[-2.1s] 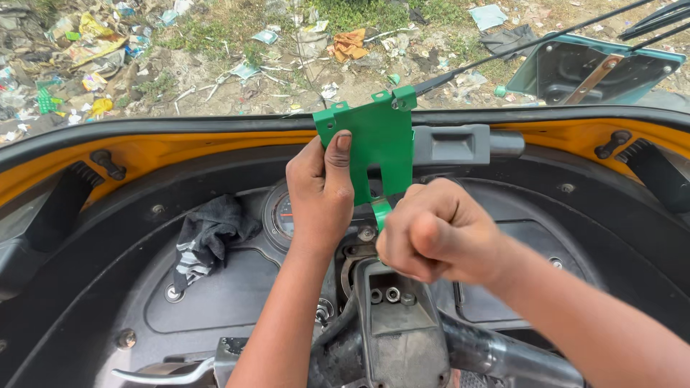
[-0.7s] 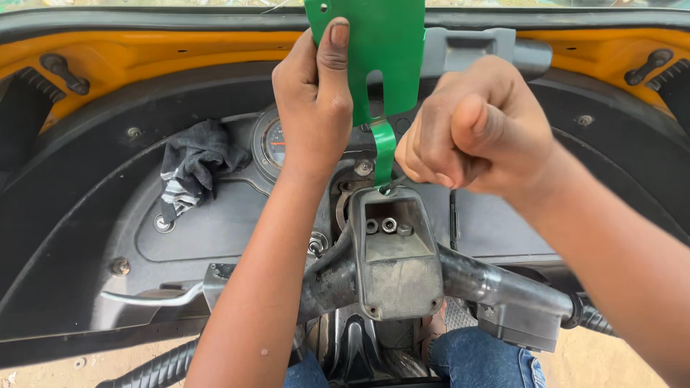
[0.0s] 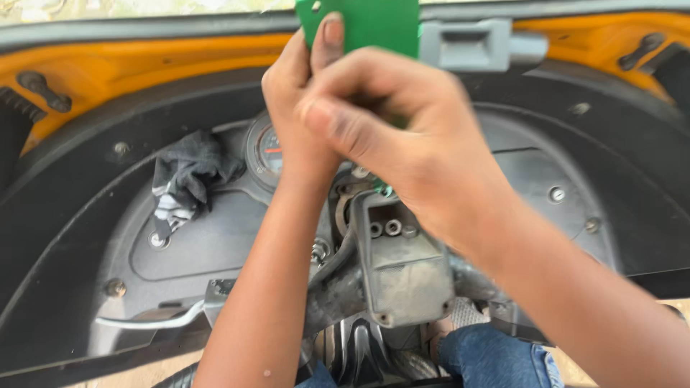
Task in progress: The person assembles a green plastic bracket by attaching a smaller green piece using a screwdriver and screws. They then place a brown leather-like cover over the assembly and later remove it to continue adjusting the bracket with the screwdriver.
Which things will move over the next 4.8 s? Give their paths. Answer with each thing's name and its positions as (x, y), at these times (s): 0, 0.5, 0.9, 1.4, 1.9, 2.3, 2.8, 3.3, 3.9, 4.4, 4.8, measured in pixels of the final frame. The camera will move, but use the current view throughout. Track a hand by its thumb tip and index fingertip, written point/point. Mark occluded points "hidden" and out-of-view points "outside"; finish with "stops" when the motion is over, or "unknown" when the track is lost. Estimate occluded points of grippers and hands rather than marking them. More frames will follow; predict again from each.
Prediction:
green bracket: (374, 30) (353, 33) (381, 32) (375, 42) (375, 43) (367, 40) (361, 32) (361, 49) (358, 40) (355, 37) (362, 39)
green-handled screwdriver: hidden (399, 132) (393, 158) (412, 151) (433, 143) (453, 135) (451, 118) (437, 135) (423, 151) (431, 159) (420, 138)
left hand: (329, 19)/(337, 55) (324, 13)/(335, 46) (337, 17)/(343, 54) (335, 23)/(337, 70) (331, 18)/(334, 64) (325, 11)/(336, 55) (317, 17)/(331, 63) (318, 15)/(334, 56) (317, 17)/(335, 55) (306, 12)/(331, 53) (317, 17)/(335, 59)
right hand: (349, 113)/(337, 136) (400, 32)/(404, 114) (413, 71)/(417, 167) (424, 97)/(422, 169) (463, 58)/(436, 135) (467, 30)/(414, 133) outside/(423, 126) (383, 114)/(394, 177) (433, 43)/(415, 106) (442, 36)/(432, 100) (423, 68)/(422, 132)

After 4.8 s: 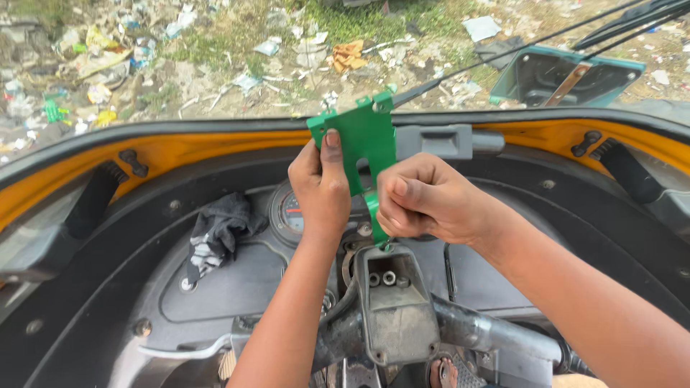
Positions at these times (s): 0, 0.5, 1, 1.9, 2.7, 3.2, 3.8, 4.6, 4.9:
green-handled screwdriver: (397, 214) (389, 198) (396, 213) (382, 219) (397, 211) (396, 205) (435, 194) (468, 184) (464, 178)
right hand: (395, 172)/(399, 210) (397, 145)/(394, 162) (438, 172)/(398, 183) (405, 228)/(382, 199) (401, 220)/(390, 194) (403, 215)/(400, 184) (427, 222)/(410, 200) (411, 244)/(386, 246) (411, 248)/(393, 243)

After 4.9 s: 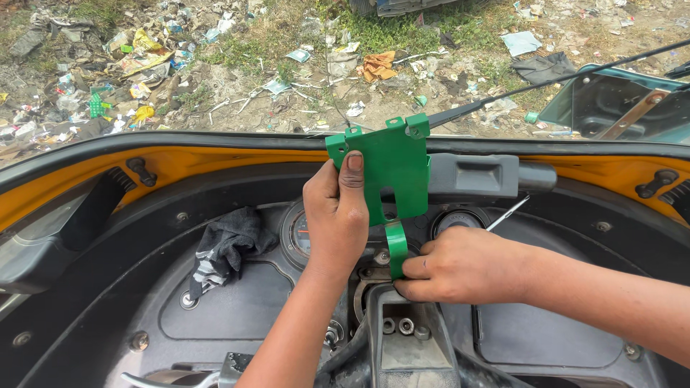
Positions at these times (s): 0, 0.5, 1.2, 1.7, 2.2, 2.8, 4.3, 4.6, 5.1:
green-handled screwdriver: (502, 218) (504, 221) (476, 285) (436, 265) (431, 266) (430, 268) (428, 251) (427, 284) (436, 263)
right hand: (432, 292)/(411, 284) (429, 296)/(412, 285) (469, 307)/(461, 297) (519, 201)/(493, 260) (507, 213)/(484, 265) (512, 221)/(480, 271) (460, 286)/(415, 266) (431, 305)/(418, 260) (447, 278)/(430, 236)

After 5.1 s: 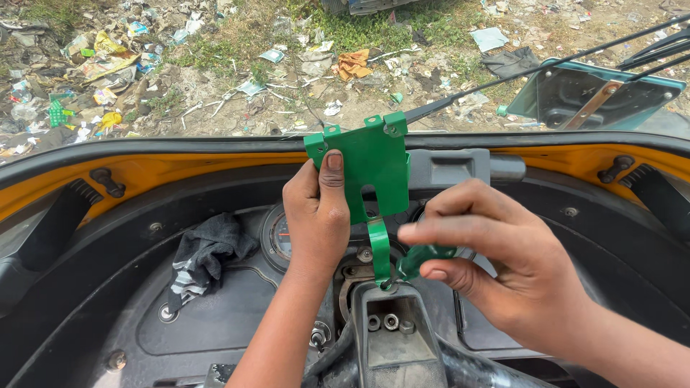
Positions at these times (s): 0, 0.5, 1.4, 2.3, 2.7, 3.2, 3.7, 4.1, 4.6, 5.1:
green bracket: (367, 174) (366, 172) (371, 172) (379, 170) (374, 166) (360, 165) outside outside outside outside
green-handled screwdriver: (418, 260) (406, 281) hidden (492, 305) (468, 305) (544, 292) outside outside outside hidden
left hand: (336, 152)/(347, 179) (334, 150)/(347, 178) (338, 150)/(350, 177) (361, 159)/(371, 160) (357, 158)/(366, 159) (336, 160)/(345, 159) outside unknown
right hand: (430, 274)/(411, 233) (431, 292)/(407, 266) (402, 289)/(386, 283) (405, 276)/(397, 256) (398, 275)/(394, 280) (485, 290)/(478, 275) outside outside outside outside

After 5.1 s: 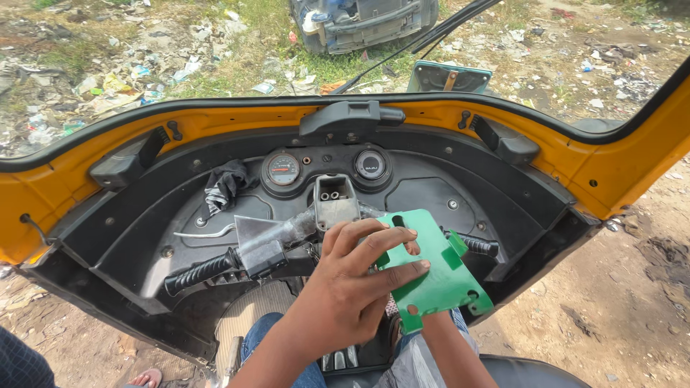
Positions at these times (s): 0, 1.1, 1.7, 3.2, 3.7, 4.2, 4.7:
green bracket: (431, 269) (348, 269) (346, 275) (393, 298) (438, 290) (539, 345) (507, 307)
left hand: (378, 290)/(420, 271) (304, 247)/(325, 248) (317, 253)/(327, 240) (391, 260)/(398, 220) (424, 255)/(427, 218) (531, 313)/(540, 282) (490, 282)/(492, 256)
right hand: (398, 249)/(394, 240) (350, 271)/(343, 266) (348, 285)/(345, 289) (381, 266)/(382, 278) (417, 290)/(412, 293) (519, 345)/(510, 331) outside

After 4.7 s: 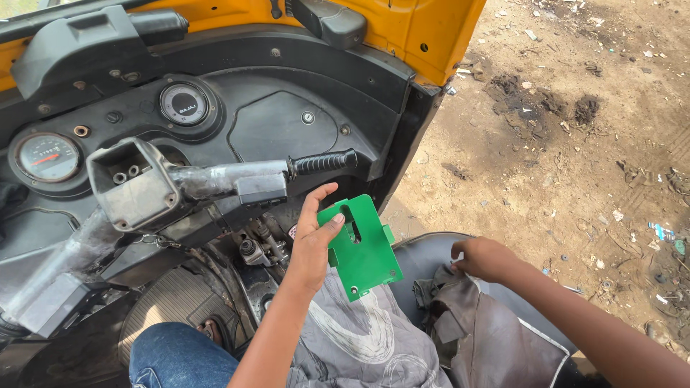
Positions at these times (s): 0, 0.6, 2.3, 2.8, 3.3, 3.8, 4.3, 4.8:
green bracket: (360, 246) (432, 282) (332, 292) stops
gray handlebar housing cover: (133, 184) (133, 184) (128, 194) (140, 191) (108, 169) (40, 187) (45, 199) (90, 173)
brown leather-like cover: (496, 336) (508, 302) hidden hidden hidden hidden hidden hidden
left hand: (342, 220)/(338, 187) (429, 257)/(435, 246) (128, 243)/(70, 193) (117, 231)/(77, 185) (67, 202)/(21, 151) (25, 208)/outside (36, 221)/outside (68, 217)/(4, 168)
right hand: (457, 270)/(460, 263) (466, 362)/(464, 360) unknown

